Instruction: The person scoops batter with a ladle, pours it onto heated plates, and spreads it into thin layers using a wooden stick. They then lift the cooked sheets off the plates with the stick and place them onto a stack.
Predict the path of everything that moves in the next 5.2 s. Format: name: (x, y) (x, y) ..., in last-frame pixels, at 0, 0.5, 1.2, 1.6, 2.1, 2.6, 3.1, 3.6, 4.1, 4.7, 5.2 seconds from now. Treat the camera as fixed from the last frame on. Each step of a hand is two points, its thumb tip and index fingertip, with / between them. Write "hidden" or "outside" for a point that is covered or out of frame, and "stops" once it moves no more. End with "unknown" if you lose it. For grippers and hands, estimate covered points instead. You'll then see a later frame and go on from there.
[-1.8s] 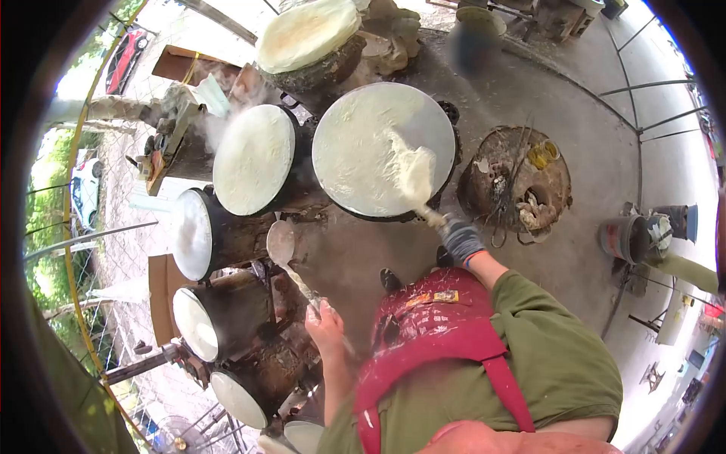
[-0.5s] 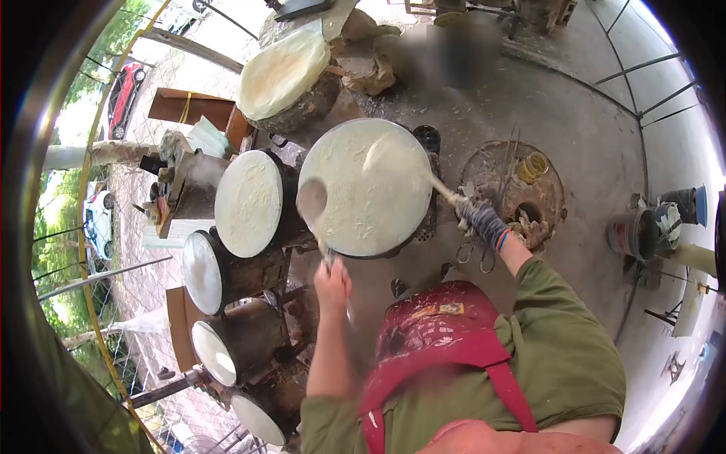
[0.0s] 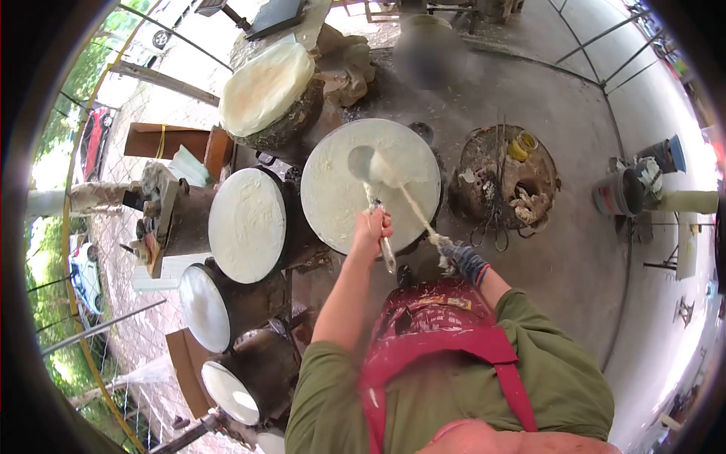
metal ladle: (370, 197) (337, 228) (181, 334) (185, 311) (167, 358) (202, 377) (211, 385) (214, 385) (200, 368) (223, 365) (212, 404)
long flat wooden stick: (425, 224) (433, 222) (243, 285) (200, 298) (205, 303) (198, 312) (184, 295) (195, 308) (197, 315) (205, 321) (236, 344)
left hand: (380, 207)/(385, 212) (329, 247)/(332, 249) (185, 335)/(191, 335) (188, 312)/(192, 315) (176, 357)/(176, 356) (212, 383)/(216, 383) (219, 386)/(224, 386) (221, 387)/(226, 387) (207, 371)/(210, 374) (232, 379)/(233, 380) (223, 409)/(223, 407)
right hand: (447, 237)/(447, 249) (438, 233)/(436, 241) (269, 301)/(266, 285) (211, 308)/(212, 299) (211, 311)/(217, 308) (204, 310)/(206, 305) (190, 298)/(196, 295) (195, 296)/(200, 292) (191, 296)/(195, 292) (202, 310)/(207, 306) (235, 347)/(237, 344)

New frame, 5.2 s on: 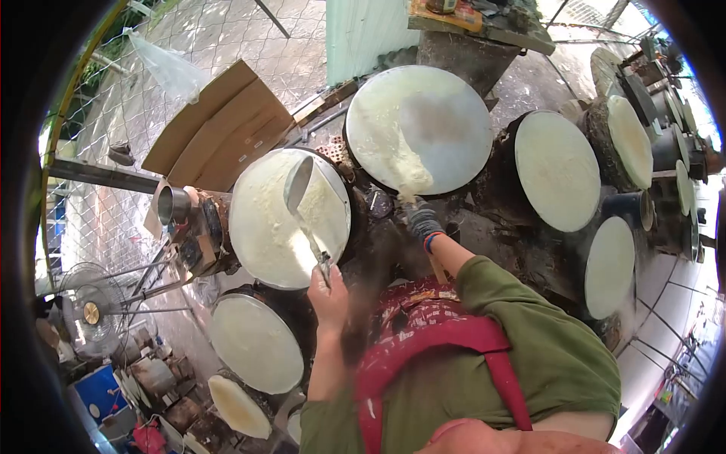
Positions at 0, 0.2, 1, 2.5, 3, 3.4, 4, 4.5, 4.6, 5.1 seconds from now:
metal ladle: (311, 236) (307, 259) (363, 278) (388, 245) (392, 252) (405, 263) (397, 201) (412, 164) (412, 167) (423, 174)
long flat wooden stick: (411, 200) (447, 180) (476, 153) (493, 142) (475, 141) (479, 136) (499, 139) (472, 188) (481, 185) (455, 197)
left hand: (333, 268)/(332, 262) (330, 291)/(330, 285) (393, 297)/(395, 295) (416, 263)/(417, 262) (417, 263)/(421, 264) (433, 277)/(437, 279) (416, 219)/(418, 224) (422, 173)/(426, 177) (424, 173)/(427, 177) (433, 178)/(434, 178)
right hand: (407, 201)/(408, 200) (439, 197)/(435, 203) (487, 181)/(489, 182) (511, 168)/(508, 171) (494, 160)/(490, 160) (507, 147)/(504, 148) (538, 157)/(533, 143) (484, 211)/(488, 199) (489, 207)/(489, 199) (471, 218)/(471, 222)

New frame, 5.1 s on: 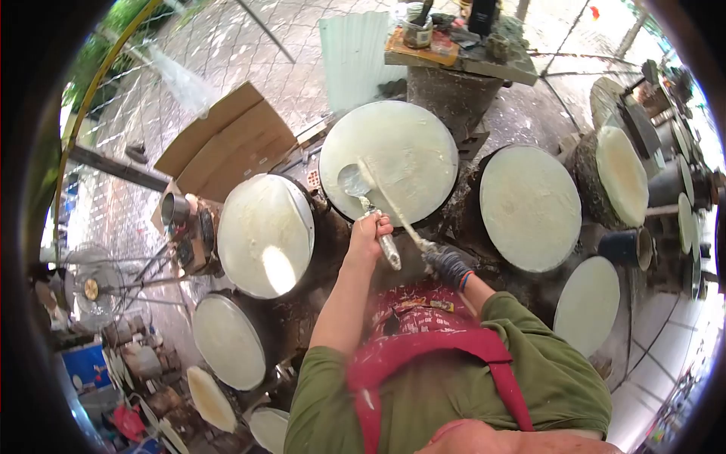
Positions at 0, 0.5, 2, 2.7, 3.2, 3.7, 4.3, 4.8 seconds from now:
metal ladle: (369, 209) (301, 254) outside outside outside outside stops
long flat wooden stick: (411, 232) (421, 219) (161, 379) (224, 447) (249, 418) (261, 432) outside (230, 437)
thin round cooked sheet: (270, 430) (270, 430) (270, 430) (278, 452) (297, 435) (297, 436) (213, 446) (209, 415)
left hand: (378, 213)/(380, 213) (296, 282)/(308, 279) outside outside outside stops
right hand: (423, 252)/(425, 256) (438, 237)/(438, 229) (179, 368)/(165, 362) (238, 453)/(233, 449) (268, 425)/(257, 413) (281, 437)/(267, 427) outside (221, 430)/(219, 431)

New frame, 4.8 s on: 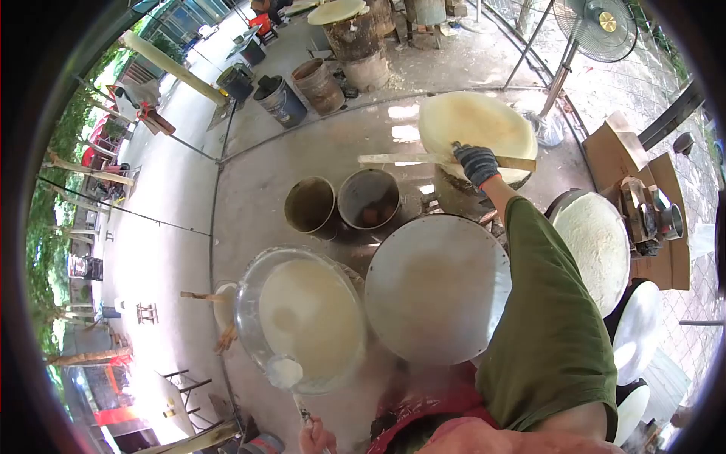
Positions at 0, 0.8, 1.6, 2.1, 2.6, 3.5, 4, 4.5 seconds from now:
metal ladle: (301, 406) (323, 322) (293, 443) (228, 403) (332, 376) (364, 297) (333, 315) (332, 334)
long flat wooden stick: (442, 159) (426, 375) (353, 449) (392, 440) (458, 388) (497, 316) (463, 308) (458, 303)
left hand: (304, 420)/(313, 416) (315, 338)/(311, 338) (288, 446)/(296, 452) (231, 404)/(238, 409) (324, 376)/(335, 387) (384, 331)/(378, 322) (340, 346)/(340, 348) (346, 362)/(348, 364)
right hand: (464, 152)/(458, 144) (425, 418)/(435, 411) outside outside (451, 427)/(463, 415) (493, 349)/(498, 340) (470, 344)/(469, 345) (483, 327)/(481, 327)

